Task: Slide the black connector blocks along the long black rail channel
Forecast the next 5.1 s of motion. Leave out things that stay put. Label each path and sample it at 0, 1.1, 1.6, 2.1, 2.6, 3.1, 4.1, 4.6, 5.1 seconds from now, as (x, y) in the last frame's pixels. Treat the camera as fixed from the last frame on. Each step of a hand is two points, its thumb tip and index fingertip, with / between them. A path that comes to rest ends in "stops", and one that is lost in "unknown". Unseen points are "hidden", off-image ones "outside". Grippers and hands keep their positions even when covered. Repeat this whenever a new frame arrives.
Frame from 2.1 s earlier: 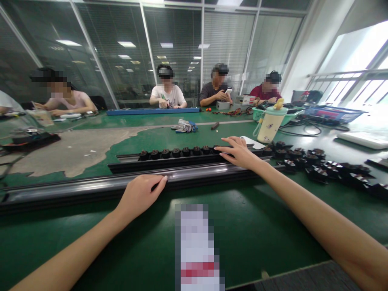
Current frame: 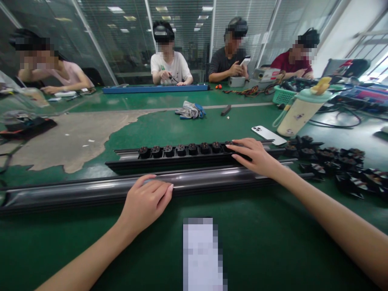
black connector block: (227, 147) (228, 147) (228, 147) (228, 147) (229, 147) (230, 147) (235, 147) stops
right hand: (236, 157)/(227, 147) (237, 154)/(227, 147) (238, 154)/(228, 147) (238, 153)/(229, 147) (239, 154)/(230, 147) (239, 153)/(230, 147) (240, 152)/(233, 148) (242, 151)/(235, 148) (241, 151)/(234, 140)

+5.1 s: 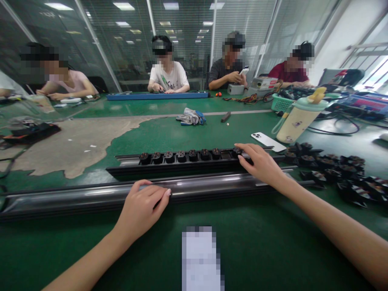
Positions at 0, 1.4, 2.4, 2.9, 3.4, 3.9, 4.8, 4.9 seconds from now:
black connector block: (238, 153) (241, 153) (242, 153) (244, 153) (245, 153) (250, 152) (253, 151) (253, 151)
right hand: (241, 157)/(234, 147) (242, 157)/(236, 152) (243, 155)/(238, 152) (245, 154)/(241, 152) (245, 154)/(242, 154) (248, 152)/(247, 155) (249, 153)/(246, 151) (249, 153)/(247, 151)

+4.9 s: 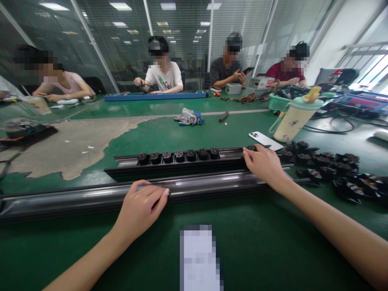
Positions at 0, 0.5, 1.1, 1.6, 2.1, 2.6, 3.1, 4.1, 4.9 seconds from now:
black connector block: (250, 150) (251, 150) (254, 150) (254, 150) (255, 150) (255, 150) (257, 150) (259, 149) (261, 148)
right hand: (246, 152)/(244, 150) (247, 153)/(244, 151) (247, 152)/(258, 145) (247, 151)/(259, 144) (247, 151)/(262, 146) (248, 151)/(262, 147) (250, 150)/(261, 148) (252, 151)/(258, 146) (254, 150)/(257, 146)

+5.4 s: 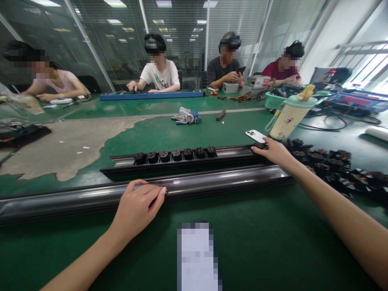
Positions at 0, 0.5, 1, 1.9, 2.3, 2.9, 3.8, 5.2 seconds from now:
black connector block: (259, 146) (261, 145) (263, 146) (267, 145) stops
right hand: (252, 148)/(258, 145) (252, 148)/(262, 151) (256, 148)/(261, 149) (260, 147)/(262, 147) stops

